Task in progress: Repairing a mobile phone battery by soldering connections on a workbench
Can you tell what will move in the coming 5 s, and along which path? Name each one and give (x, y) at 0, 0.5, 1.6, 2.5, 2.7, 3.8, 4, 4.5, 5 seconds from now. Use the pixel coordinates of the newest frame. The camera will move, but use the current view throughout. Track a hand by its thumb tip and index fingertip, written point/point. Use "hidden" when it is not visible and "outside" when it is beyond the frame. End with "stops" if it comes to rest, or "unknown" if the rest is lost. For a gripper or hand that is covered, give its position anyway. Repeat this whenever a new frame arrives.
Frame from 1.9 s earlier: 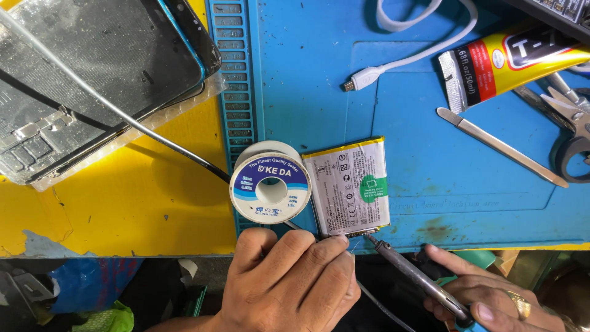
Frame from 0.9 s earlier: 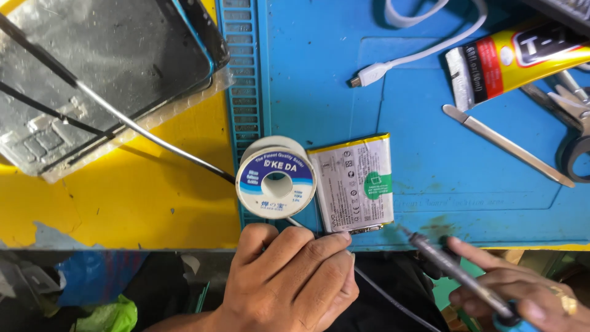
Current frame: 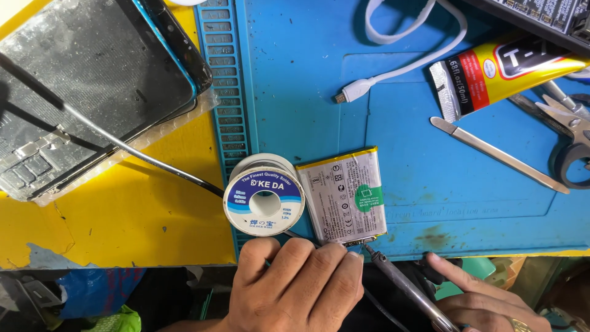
left hand: (355, 261)/(351, 265) (354, 263)/(350, 263) (356, 268)/(349, 266) (350, 272)/(342, 278) (347, 274)/(343, 279) (336, 270)/(341, 268) (337, 267)/(340, 269) (335, 274)/(337, 272) (335, 273)/(337, 273)
right hand: (447, 329)/(434, 330) (444, 324)/outside outside/(436, 328) outside outside (471, 320)/(453, 326) (452, 323)/(437, 326) (448, 321)/(437, 325) (450, 324)/(441, 323)

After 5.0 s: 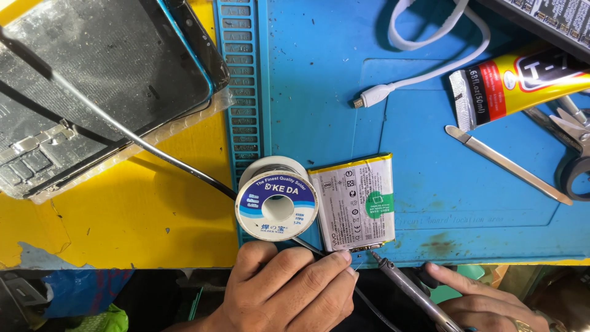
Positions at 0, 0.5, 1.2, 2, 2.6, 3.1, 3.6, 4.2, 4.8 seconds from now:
right hand: (454, 330)/(443, 327) (462, 329)/(446, 329) outside outside outside outside outside stops

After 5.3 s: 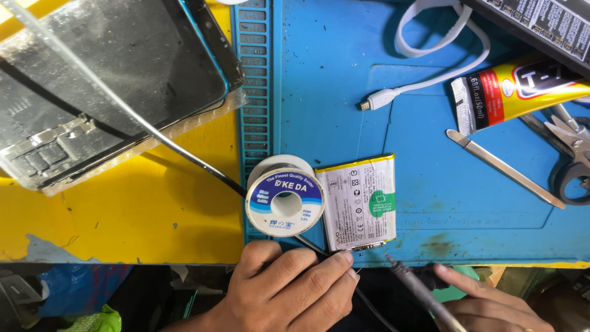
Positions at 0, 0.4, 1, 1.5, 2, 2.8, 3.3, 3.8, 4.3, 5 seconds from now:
soldering iron with teal handle: (438, 310) (463, 209) hidden outside outside (440, 300) (420, 303) (420, 308) stops
left hand: (349, 282)/(350, 278) outside (206, 251)/(197, 265) (224, 236)/(217, 253) (246, 324)/(264, 298) (362, 266)/(357, 267) (349, 255)/(353, 257) (354, 256)/(357, 253) stops
right hand: (450, 330)/(432, 330) (462, 244)/(445, 208) unknown

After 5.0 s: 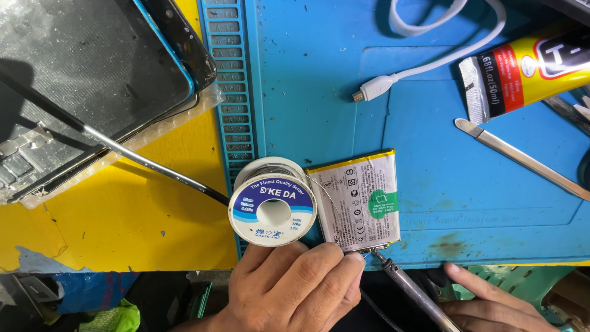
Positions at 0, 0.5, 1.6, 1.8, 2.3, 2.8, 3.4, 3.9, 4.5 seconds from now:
right hand: outside/(452, 273) outside/(452, 276) outside/(445, 285) outside/(440, 304) outside/(447, 282) outside/(445, 331) (453, 331)/(439, 330) (455, 330)/outside outside/(439, 328)

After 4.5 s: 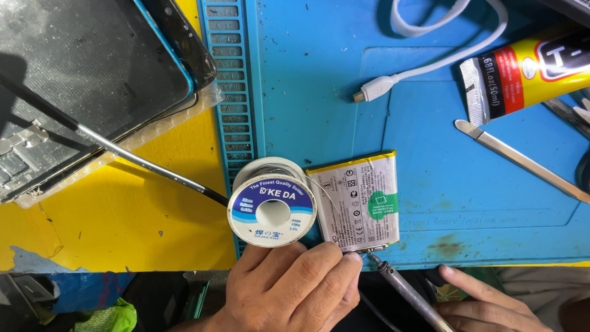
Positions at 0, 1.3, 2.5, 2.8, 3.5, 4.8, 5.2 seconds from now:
left hand: (351, 269)/(354, 263) (351, 262)/(353, 261) (361, 267)/(357, 264) (360, 266)/(357, 264) (358, 270)/(358, 264) (356, 293)/(354, 267) (354, 285)/(357, 267)
right hand: outside/(439, 327) (452, 329)/(437, 320) (450, 330)/(437, 330) (449, 331)/(435, 325) (445, 329)/outside (451, 330)/(436, 306) (451, 326)/(437, 324)

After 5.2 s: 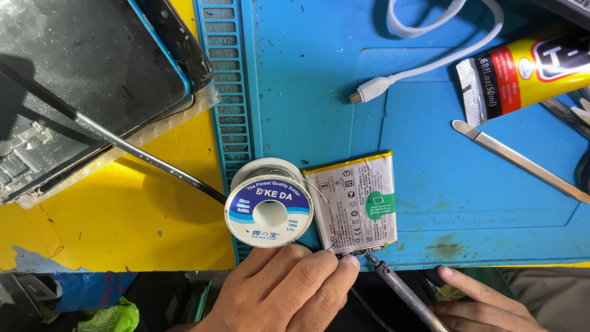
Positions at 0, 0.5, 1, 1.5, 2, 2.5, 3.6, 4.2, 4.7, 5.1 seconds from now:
left hand: (352, 285)/(355, 267) (352, 291)/(355, 267) (351, 284)/(355, 267) (353, 281)/(354, 266) (350, 281)/(353, 270) (353, 279)/(357, 267) (352, 273)/(355, 266) stops
right hand: (451, 327)/(437, 324) (450, 330)/(437, 322) (451, 330)/(436, 327) (451, 330)/(436, 330) (449, 330)/(437, 331) (453, 330)/(437, 311) (456, 327)/(437, 301) (459, 325)/(444, 281) (460, 326)/(444, 286) (454, 327)/(437, 323)

